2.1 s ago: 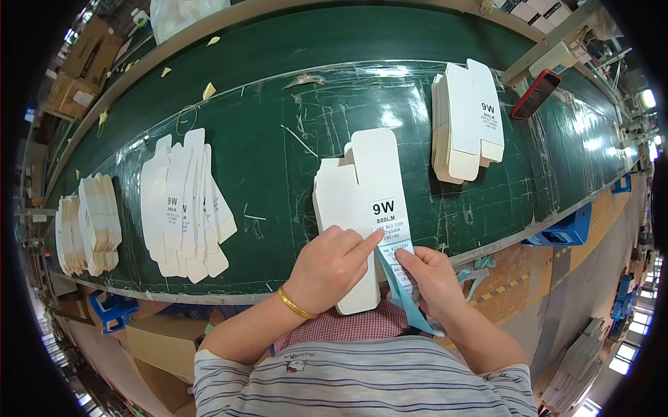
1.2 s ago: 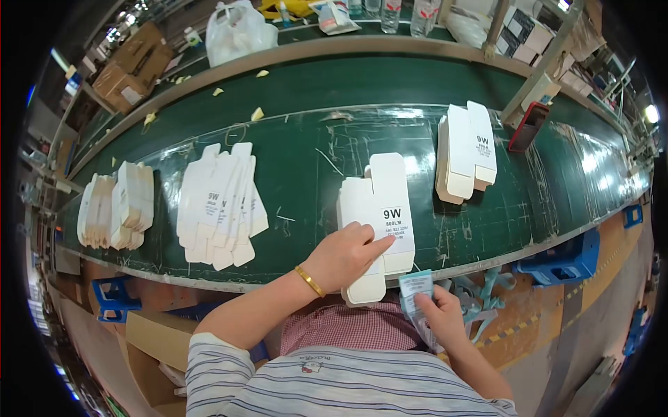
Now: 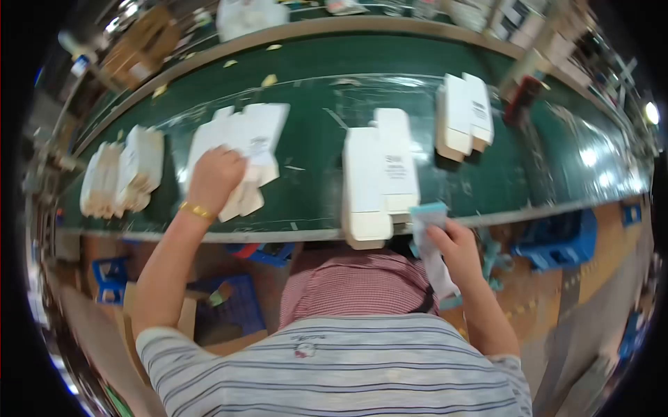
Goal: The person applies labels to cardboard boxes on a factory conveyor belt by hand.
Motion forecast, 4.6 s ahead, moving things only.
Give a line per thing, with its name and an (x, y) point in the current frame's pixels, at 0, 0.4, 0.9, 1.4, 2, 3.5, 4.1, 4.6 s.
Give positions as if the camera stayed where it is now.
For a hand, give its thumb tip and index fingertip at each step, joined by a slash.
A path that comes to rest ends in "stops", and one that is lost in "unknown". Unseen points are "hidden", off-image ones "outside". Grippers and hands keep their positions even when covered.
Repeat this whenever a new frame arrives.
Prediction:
blue-backed label strip: (431, 238) (465, 206) (527, 149) (586, 179) (568, 207) (488, 234) (428, 234) (418, 234)
flat white 9W box: (248, 146) (231, 142) stops
left hand: (249, 175)/(251, 169) (447, 197)/(458, 176) (547, 99)/(551, 76) outside (487, 56)/(487, 50) (480, 207)/(487, 194) (421, 214)/(422, 203) (407, 207)/(409, 200)
right hand: (431, 231)/(427, 231) (469, 207)/(467, 197) (498, 237)/(497, 215) (602, 276)/(602, 268) (590, 336)/(588, 332) (499, 230)/(493, 224) (445, 217)/(460, 192) (429, 201)/(427, 201)

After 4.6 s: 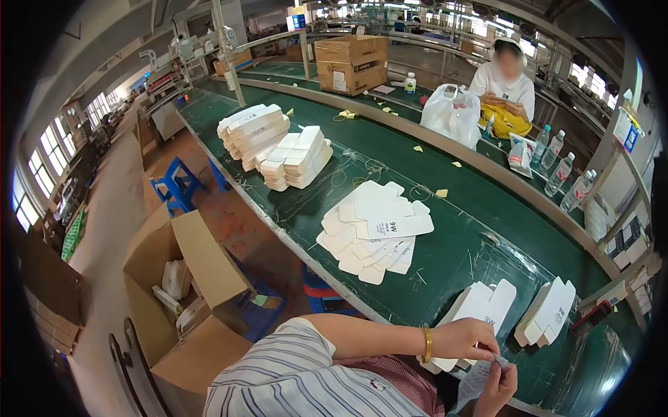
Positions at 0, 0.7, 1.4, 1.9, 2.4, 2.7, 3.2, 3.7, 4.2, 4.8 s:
blue-backed label strip: (476, 379) (467, 371) (490, 360) (472, 357) (473, 356) (473, 356) (472, 356) (473, 356) (473, 356) (455, 381)
left hand: (488, 359)/(490, 356) (469, 324)/(478, 317) (463, 328)/(477, 326) (466, 325)/(479, 323) (463, 329)/(483, 326) (463, 330)/(484, 327) (463, 330)/(483, 326) stops
right hand: (497, 363)/(494, 362) (477, 363)/(470, 361) (497, 351)/(489, 349) (483, 349)/(475, 347) (485, 347)/(476, 346) (485, 348)/(476, 345) (484, 347)/(476, 345) (484, 347)/(476, 345) (485, 347)/(476, 345) (460, 380)/(457, 378)

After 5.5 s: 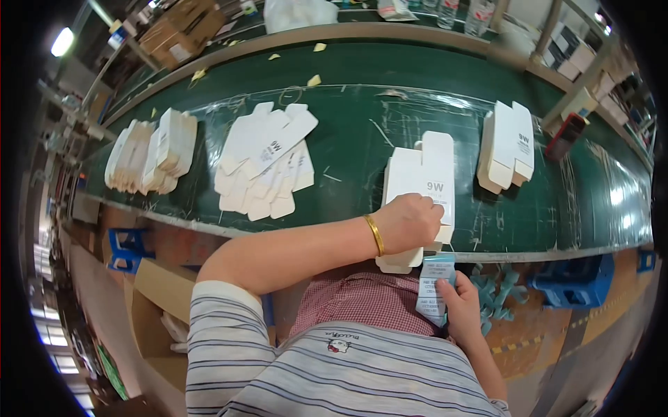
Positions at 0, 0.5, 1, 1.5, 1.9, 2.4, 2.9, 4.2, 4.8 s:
blue-backed label strip: (434, 287) (434, 274) (440, 267) (440, 254) (440, 244) (440, 237) (439, 230) (430, 267) (433, 295)
flat white 9W box: (420, 193) (254, 127) stops
left hand: (419, 226)/(420, 223) (358, 220)/(366, 204) (430, 263)/(440, 249) (431, 225)/(441, 212) (406, 214)/(421, 202) (408, 217)/(426, 202) (407, 206)/(422, 192) (413, 217)/(434, 204) (426, 228)/(441, 213)
right hand: (439, 281)/(435, 280) (439, 275)/(435, 270) (442, 267)/(441, 262) (445, 248)/(441, 254) (445, 226)/(435, 230) (443, 221)/(434, 228) (444, 216)/(434, 222) (437, 258)/(430, 260) (439, 287)/(431, 287)

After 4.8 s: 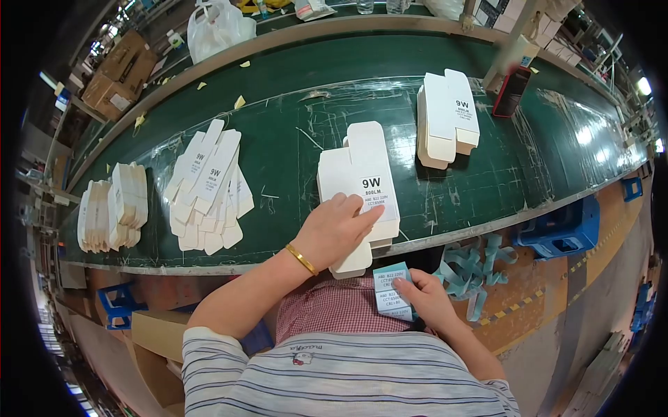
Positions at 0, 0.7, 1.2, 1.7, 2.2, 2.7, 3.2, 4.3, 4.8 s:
blue-backed label strip: (392, 291) (395, 293) (386, 290) (380, 283) (384, 255) (388, 244) (383, 239) (377, 229) (375, 229)
flat white 9W box: (358, 192) (359, 184) (196, 181) (187, 185) stops
left hand: (366, 226)/(377, 207) (371, 229)/(370, 222) (216, 209)/(215, 205) (369, 274)/(377, 251) (373, 245)/(379, 229) (371, 225)/(378, 215) (342, 208)/(348, 196) (342, 214)/(356, 194) (346, 212)/(358, 192)
right hand: (396, 282)/(390, 283) (399, 287)/(395, 288) (374, 272)/(375, 268) (336, 250)/(335, 232) (388, 246)/(389, 248) (390, 234)/(392, 240) (385, 214)/(376, 226) (379, 204)/(370, 216) (379, 204)/(369, 215)

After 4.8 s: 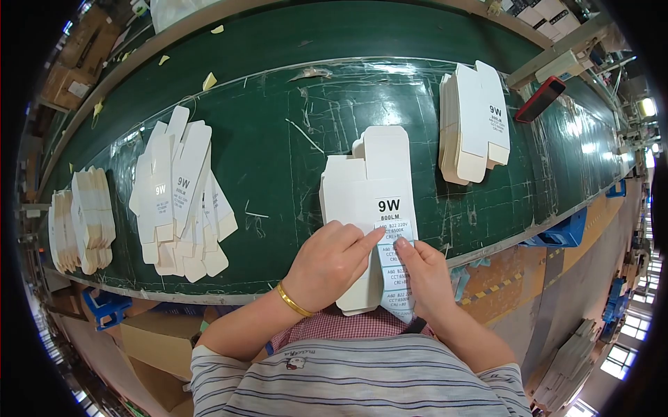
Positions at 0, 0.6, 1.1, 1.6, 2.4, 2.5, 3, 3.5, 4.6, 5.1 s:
blue-backed label strip: (396, 270) (396, 270) (396, 270) (397, 270) (398, 275) (399, 281) (398, 325) (402, 317) (417, 321) (420, 306)
flat white 9W box: (367, 214) (367, 214) (367, 214) (367, 214) (367, 214) (367, 214) (367, 214) (370, 209) (164, 193) (164, 193)
left hand: (363, 254)/(380, 232) (365, 253)/(380, 232) (365, 251)/(381, 231) (367, 250)/(381, 231) (364, 250)/(384, 232) (365, 250)/(385, 233) (381, 265)/(396, 246) (378, 267)/(379, 261) (410, 330)/(417, 310) (404, 315)/(414, 300)
right hand: (401, 241)/(386, 249) (401, 240)/(387, 247) (402, 239)/(388, 246) (401, 239)/(388, 249) (402, 281)/(393, 277) (400, 295)/(393, 289) (404, 341)/(395, 330) (405, 335)/(397, 324) (418, 321)/(418, 301) (420, 302)/(420, 290)

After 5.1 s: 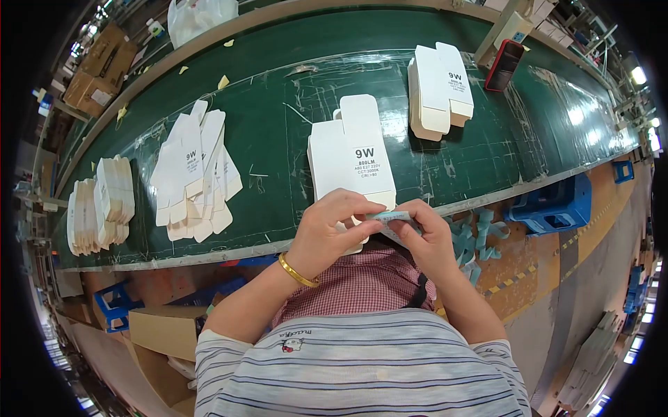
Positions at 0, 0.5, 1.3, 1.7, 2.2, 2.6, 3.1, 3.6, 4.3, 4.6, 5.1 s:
blue-backed label strip: (391, 224) (385, 220) (385, 259) (364, 273) (333, 297) (366, 239) (380, 224) (390, 207) (386, 215) (387, 208) (379, 209)
left hand: (373, 226)/(380, 209) (366, 226)/(367, 200) (368, 272)/(364, 224) (340, 280)/(341, 261) (339, 258)/(341, 245) (345, 227)/(349, 208) (362, 194)/(367, 181) (372, 205)/(378, 191) (366, 193)/(371, 182) (342, 178)/(348, 161) (336, 189)/(350, 172)
right hand: (395, 227)/(393, 214) (397, 229)/(393, 221) (391, 247)/(390, 219) (346, 250)/(341, 232) (254, 310)/(257, 310) (367, 222)/(366, 214) (378, 216)/(377, 206) (393, 209)/(392, 202) (388, 206)/(388, 213) (389, 189)/(378, 198) (382, 188)/(369, 196)

